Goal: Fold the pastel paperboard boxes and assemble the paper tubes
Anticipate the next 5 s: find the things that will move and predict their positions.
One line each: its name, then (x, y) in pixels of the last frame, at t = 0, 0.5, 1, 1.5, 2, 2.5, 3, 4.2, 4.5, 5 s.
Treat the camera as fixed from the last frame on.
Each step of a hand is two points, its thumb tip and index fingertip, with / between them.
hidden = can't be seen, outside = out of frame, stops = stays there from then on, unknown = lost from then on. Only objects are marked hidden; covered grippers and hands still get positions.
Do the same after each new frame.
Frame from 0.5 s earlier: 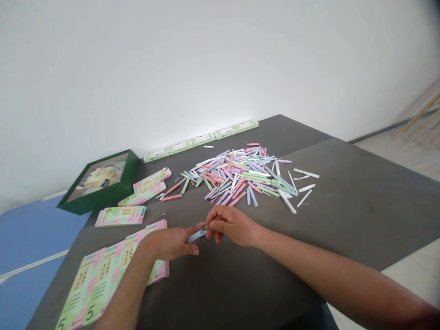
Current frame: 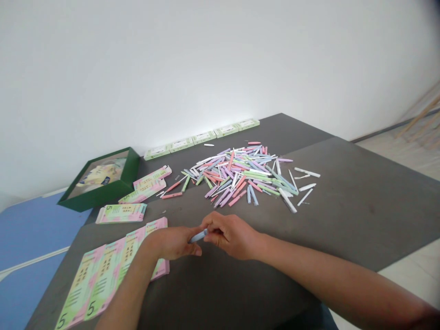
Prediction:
light blue pen rear barrel: (209, 230) (209, 230) (204, 233) (217, 203) (222, 199) (223, 201) (216, 223) (213, 224) stops
white pen refill: hidden (220, 226) (225, 223) (229, 220) (211, 223) (208, 221) (205, 230) hidden hidden hidden
left hand: (199, 252)/(201, 246) (197, 250)/(202, 229) (195, 251)/(198, 228) (195, 251)/(199, 230) (196, 251)/(190, 255) (195, 253)/(193, 254) (195, 254)/(189, 259) (195, 252)/(196, 250) (194, 253)/(200, 247) (195, 253)/(195, 255)
right hand: (207, 239)/(202, 230) (217, 216)/(215, 214) (213, 231)/(213, 231) (219, 211)/(217, 206) (216, 207)/(216, 207) (214, 211)/(218, 207) (202, 237)/(205, 230) (215, 233)/(207, 211) (214, 228)/(215, 225) (216, 231)/(214, 226)

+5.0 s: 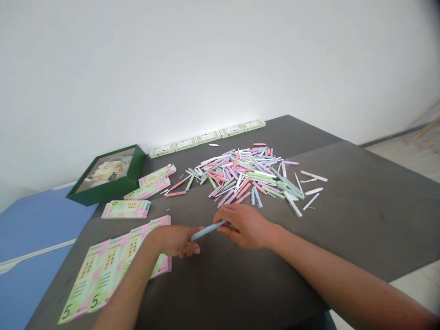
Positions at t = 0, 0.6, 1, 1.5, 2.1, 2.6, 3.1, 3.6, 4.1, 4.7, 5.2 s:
light blue tapered pen front section: (199, 235) (201, 236) (200, 236) (202, 237) (200, 237) (201, 237) (200, 231) (239, 217) (262, 186) (222, 224) (205, 227)
light blue pen rear barrel: (217, 225) (218, 226) (218, 226) (219, 229) (218, 230) (214, 230) (209, 229) (241, 190) (273, 157) (229, 203) (221, 210)
left hand: (198, 252)/(198, 254) (199, 253)/(197, 257) (200, 253)/(199, 258) (199, 255)/(199, 259) (200, 255)/(198, 261) (200, 254)/(199, 260) (198, 238)/(203, 221) (201, 249)/(207, 227) (203, 257)/(214, 238) (206, 259)/(215, 243) (212, 242)/(214, 219)
right hand: (219, 231)/(217, 226) (219, 237)/(216, 223) (220, 239)/(216, 222) (221, 236)/(218, 230) (220, 237)/(219, 231) (218, 234)/(218, 230) (218, 231)/(213, 228) (247, 173)/(242, 201) (262, 164)/(253, 170) (231, 191)/(230, 192) (221, 207)/(222, 206)

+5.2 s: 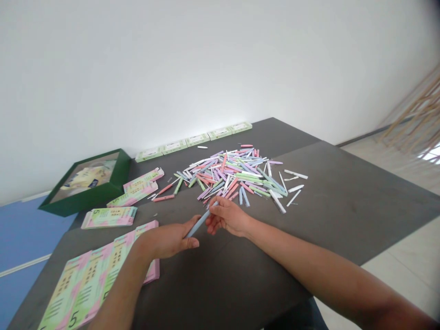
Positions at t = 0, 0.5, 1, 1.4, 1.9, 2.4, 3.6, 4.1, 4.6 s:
light blue tapered pen front section: (194, 230) (189, 234) (189, 235) (190, 237) (189, 239) (185, 244) (189, 251) (190, 254) (192, 236)
light blue pen rear barrel: (209, 212) (204, 225) (199, 228) (201, 230) (205, 229) (199, 237) (197, 253) (194, 257) (210, 222)
left hand: (200, 244)/(203, 221) (193, 249)/(198, 240) (191, 252)/(201, 235) (189, 256)/(200, 241) (189, 259)/(188, 259) (188, 261)/(186, 262) (185, 258)/(203, 256) unknown
right hand: (209, 209)/(210, 208) (204, 232)/(201, 225) (205, 226)/(203, 224) (204, 225)/(210, 234) (206, 235)/(203, 230) (201, 247)/(198, 236) (187, 261)/(186, 252) (186, 263)/(187, 254) (198, 231)/(196, 231)

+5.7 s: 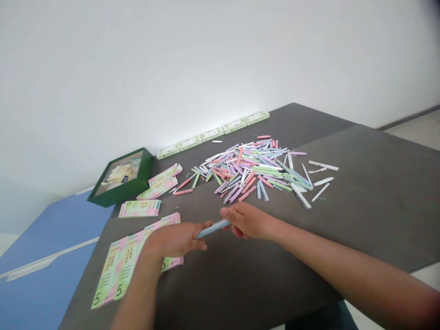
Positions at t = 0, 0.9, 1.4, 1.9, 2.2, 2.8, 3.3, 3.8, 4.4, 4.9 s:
light blue pen rear barrel: (221, 224) (218, 224) (214, 225) (217, 229) (221, 220) (215, 226) (225, 223) (228, 223) (229, 220) (240, 211)
white pen refill: hidden hidden hidden hidden hidden hidden hidden hidden (211, 229) (227, 219)
left hand: (211, 248)/(216, 233) (206, 247)/(211, 240) (203, 247)/(210, 240) (205, 247)/(213, 239) (202, 245)/(207, 242) (202, 247)/(210, 242) (204, 248)/(209, 246) (205, 251)/(211, 245) (203, 249)/(210, 245) (204, 248)/(211, 231)
right hand: (221, 213)/(228, 231) (221, 226)/(225, 228) (221, 221)/(225, 226) (219, 222)/(226, 235) (221, 224)/(220, 219) (220, 220)/(221, 219) (226, 231)/(222, 224) (227, 231)/(224, 225) (236, 217)/(241, 222) (250, 210)/(245, 210)

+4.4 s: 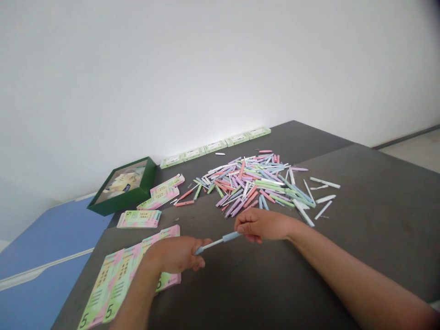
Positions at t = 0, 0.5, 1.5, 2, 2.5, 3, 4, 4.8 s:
light blue tapered pen front section: (199, 250) (198, 251) (206, 255) (204, 250) (212, 245) (220, 240) hidden hidden
light blue pen rear barrel: (232, 236) (243, 226) (253, 208) (252, 191) (222, 234) (228, 237) (219, 248) (218, 241)
white pen refill: (212, 244) (229, 234) (233, 229) stops
small metal spring: hidden (220, 239) (254, 219) stops
left hand: (203, 266)/(210, 262) (204, 265)/(212, 246) (206, 270)/(217, 252) (207, 262)/(214, 241) (214, 254)/(218, 254) (213, 258)/(215, 237) (215, 261)/(217, 261) (212, 260)/(221, 251)
right hand: (239, 232)/(244, 238) (252, 225)/(247, 225) (258, 209)/(250, 208) (250, 205)/(249, 204) (214, 245)/(211, 250) (228, 241)/(233, 240) (217, 259)/(212, 251) (218, 253)/(213, 242)

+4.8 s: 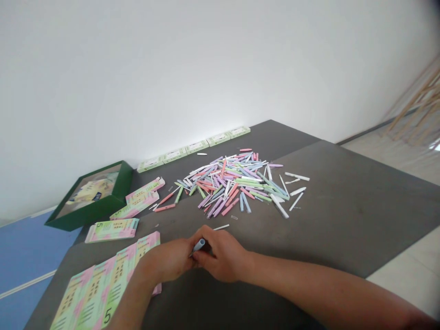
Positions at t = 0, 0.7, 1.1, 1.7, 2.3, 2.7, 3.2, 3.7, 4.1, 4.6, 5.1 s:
light blue pen rear barrel: (199, 245) (193, 254) (190, 258) stops
pink pen barrel: (230, 206) (230, 206) (230, 206) (230, 206) (230, 206) (230, 206) (230, 206) (230, 206) (230, 211) (229, 216) (235, 211)
right hand: (198, 256)/(193, 246) (241, 197)/(242, 199) (235, 217)/(234, 212) (232, 219)/(228, 215) (233, 211)/(231, 213) (229, 212)/(229, 214) (231, 211)/(229, 208) (229, 199)/(227, 198) (234, 198)/(233, 198) (228, 199)/(230, 198) (241, 193)/(238, 193)

